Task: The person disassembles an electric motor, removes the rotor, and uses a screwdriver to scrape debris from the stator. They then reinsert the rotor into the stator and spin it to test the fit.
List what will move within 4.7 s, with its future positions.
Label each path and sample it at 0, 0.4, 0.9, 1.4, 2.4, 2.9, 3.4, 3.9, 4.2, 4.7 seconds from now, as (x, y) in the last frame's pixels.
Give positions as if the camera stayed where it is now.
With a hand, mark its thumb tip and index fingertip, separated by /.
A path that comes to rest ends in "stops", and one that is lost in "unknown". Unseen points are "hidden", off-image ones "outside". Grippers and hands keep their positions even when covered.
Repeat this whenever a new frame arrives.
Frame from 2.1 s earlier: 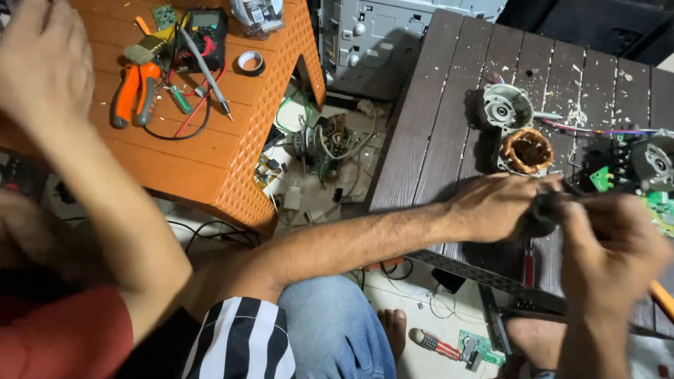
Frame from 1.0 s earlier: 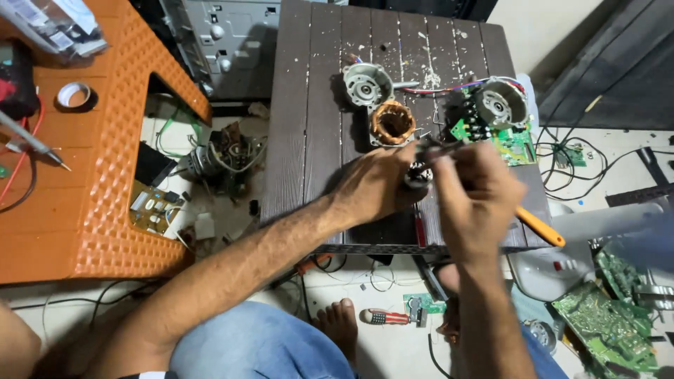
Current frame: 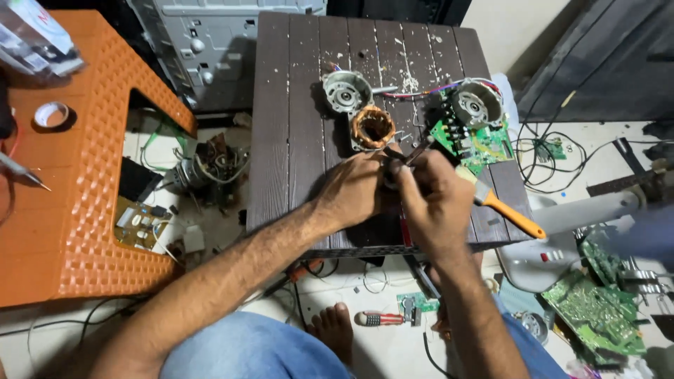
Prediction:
metal motor rotor with shaft: (392, 176) (394, 182) (396, 182) (396, 176) (403, 174) (405, 173) (409, 165) (408, 162) (410, 156) (411, 162)
small dark piece of sandpaper: (398, 158) (411, 150) (419, 139) (407, 164) (412, 162) (429, 137) (422, 145) (420, 145) (407, 142) (434, 126)
left hand: (383, 189)/(384, 174) (398, 203)/(386, 179) (411, 201)/(400, 172) (388, 193)/(387, 179) (405, 192)/(404, 173) (409, 186)/(408, 147) (380, 170)/(405, 129) (407, 165)/(412, 151) (393, 165)/(404, 158) (418, 170)/(421, 131)
right hand: (402, 165)/(402, 170) (410, 155)/(414, 168) (420, 141)/(413, 144) (413, 167)/(411, 166) (412, 172)/(414, 171) (435, 144)/(439, 141) (419, 151)/(423, 162) (426, 149)/(430, 149) (417, 152)/(423, 153) (440, 133)/(425, 137)

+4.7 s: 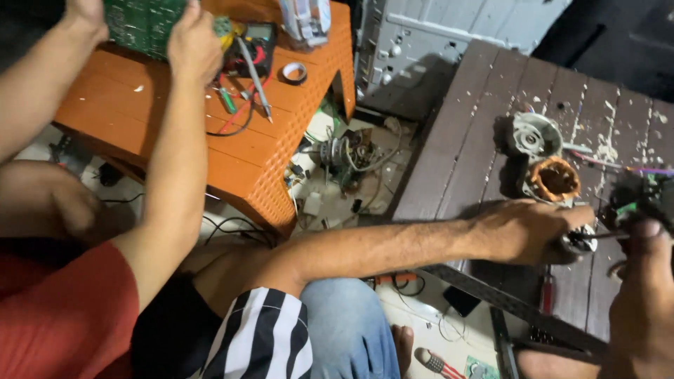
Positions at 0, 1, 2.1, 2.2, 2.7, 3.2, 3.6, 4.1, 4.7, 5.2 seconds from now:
metal motor rotor with shaft: (577, 241) (559, 252) (541, 249) (547, 248) (544, 240) (550, 247) (564, 249) (578, 240) (565, 231) (565, 246)
small dark piece of sandpaper: (645, 219) (620, 238) (641, 242) (631, 228) (599, 237) (653, 226) outside (621, 273) (616, 275) (629, 236)
left hand: (582, 253)/(606, 216) (557, 274)/(562, 242) (540, 273)/(541, 244) (551, 277)/(551, 245) (539, 258)/(549, 239) (545, 271)/(560, 238) (581, 264)/(561, 243) (591, 251)/(593, 236) (587, 264)/(589, 232) (574, 272)/(574, 241)
right hand: (653, 230)/(621, 225) (624, 244)/(618, 244) (637, 245)/(644, 232) (629, 239)/(634, 228) (592, 245)/(592, 237) (653, 233)/(655, 227) outside (625, 277)/(615, 274) (618, 283)/(616, 277) (635, 246)/(642, 231)

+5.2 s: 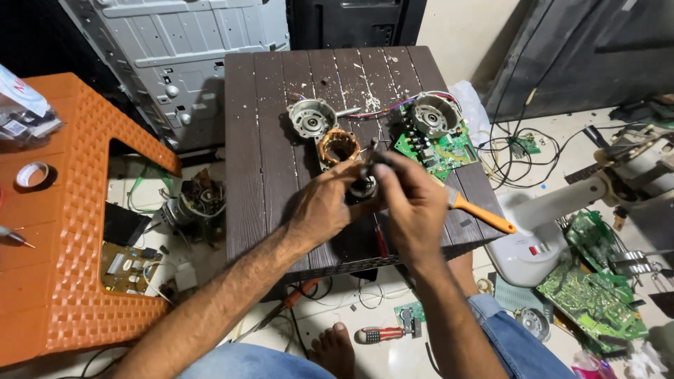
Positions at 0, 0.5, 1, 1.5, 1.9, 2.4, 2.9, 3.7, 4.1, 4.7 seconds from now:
small dark piece of sandpaper: (374, 161) (367, 150) (357, 180) (364, 151) (360, 142) (365, 159) (384, 135) (368, 156) (365, 177) (366, 163)
left hand: (378, 205)/(368, 179) (370, 215)/(373, 178) (364, 186)/(364, 176) (376, 200)/(357, 171) (369, 195)/(356, 164) (353, 178)/(360, 174) (381, 194)/(365, 156) (368, 193)/(362, 166) (368, 202)/(364, 181) (378, 210)/(371, 161)
right hand: (381, 167)/(379, 153) (370, 153)/(369, 152) (358, 185)/(362, 191) (366, 150)/(380, 159) (362, 139)/(378, 152) (370, 161)/(382, 172) (385, 137)/(392, 140) (370, 156)/(376, 166) (361, 170)/(364, 180) (366, 166)/(378, 169)

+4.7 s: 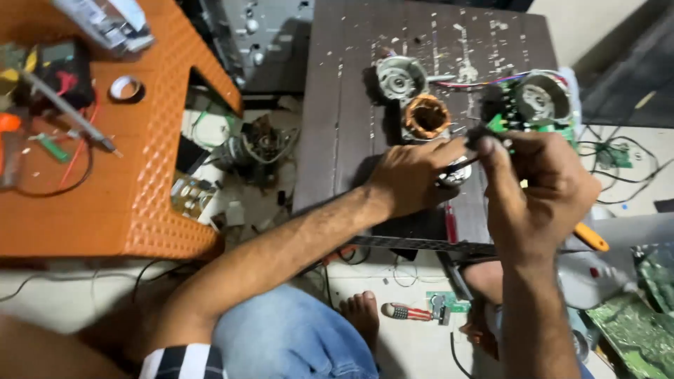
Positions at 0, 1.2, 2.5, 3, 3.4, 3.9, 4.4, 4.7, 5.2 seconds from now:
metal motor rotor with shaft: (454, 173) (439, 170) (421, 155) (434, 147) (429, 156) stops
small dark piece of sandpaper: (482, 136) (452, 162) hidden hidden hidden (497, 198) (450, 168) (462, 164) (451, 173)
left hand: (462, 190)/(470, 135) (452, 189)/(440, 169) (430, 170)/(436, 153) (439, 170)/(447, 149) (441, 175)/(444, 142) (447, 131)/(452, 138) (439, 127)/(449, 141) (438, 125)/(447, 137) (435, 122)/(447, 136)
right hand: (482, 139)/(495, 145) (455, 168)/(455, 171) unknown

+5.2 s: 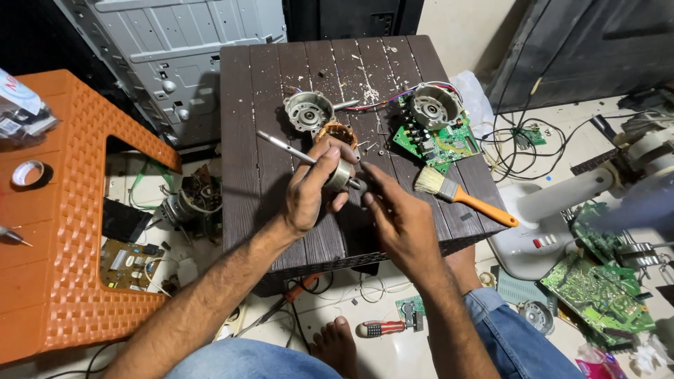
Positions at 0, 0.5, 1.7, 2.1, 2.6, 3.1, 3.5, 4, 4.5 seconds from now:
metal motor rotor with shaft: (339, 175) (347, 176) (350, 183) (366, 180) (362, 182) (371, 191) (358, 202) (362, 207) (364, 211)
small dark piece of sandpaper: (364, 189) (369, 186) (384, 171) (412, 159) (404, 165) (397, 189) (399, 197) (390, 203) (391, 212)
left hand: (335, 148)/(355, 157) (336, 150)/(362, 163) (369, 214)/(364, 184) (390, 212)/(382, 179) (384, 215)/(380, 186) (384, 219)/(384, 187) (384, 219)/(374, 197) (393, 222)/(389, 201) (390, 230)/(392, 204)
right hand: (370, 197)/(364, 171) (370, 193)/(365, 186) (391, 178)/(393, 172) (417, 165)/(415, 158) (412, 167)/(413, 162) (396, 189)/(404, 199) (380, 198)/(385, 210) (377, 205)/(384, 219) (373, 210)/(385, 225)

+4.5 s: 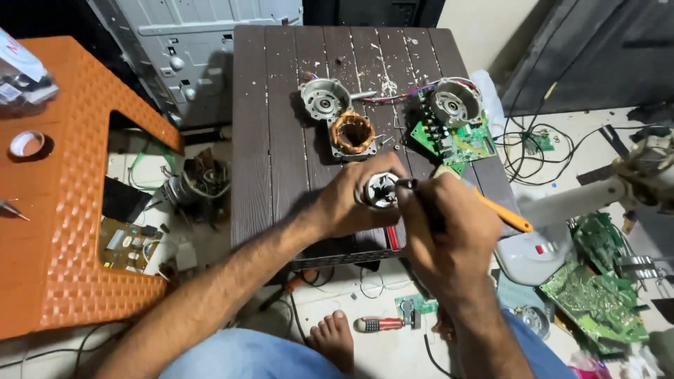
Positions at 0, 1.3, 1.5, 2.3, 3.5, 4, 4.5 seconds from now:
metal motor rotor with shaft: (381, 191) (332, 129) (319, 98) (322, 115) (332, 117) (333, 127) (335, 125)
small dark piece of sandpaper: (415, 192) (360, 119) (348, 89) (340, 110) (352, 115) (361, 130) (369, 120)
left hand: (407, 211)/(410, 185) (363, 154)/(363, 112) (351, 115)/(341, 84) (356, 131)/(344, 122) (364, 140)/(358, 123) (364, 148)/(357, 129) (366, 145)/(355, 125)
right hand: (397, 189)/(407, 205) (342, 126)/(357, 121) (329, 92)/(345, 86) (336, 111)/(343, 115) (350, 116)/(356, 125) (347, 125)/(355, 134) (355, 116)/(362, 127)

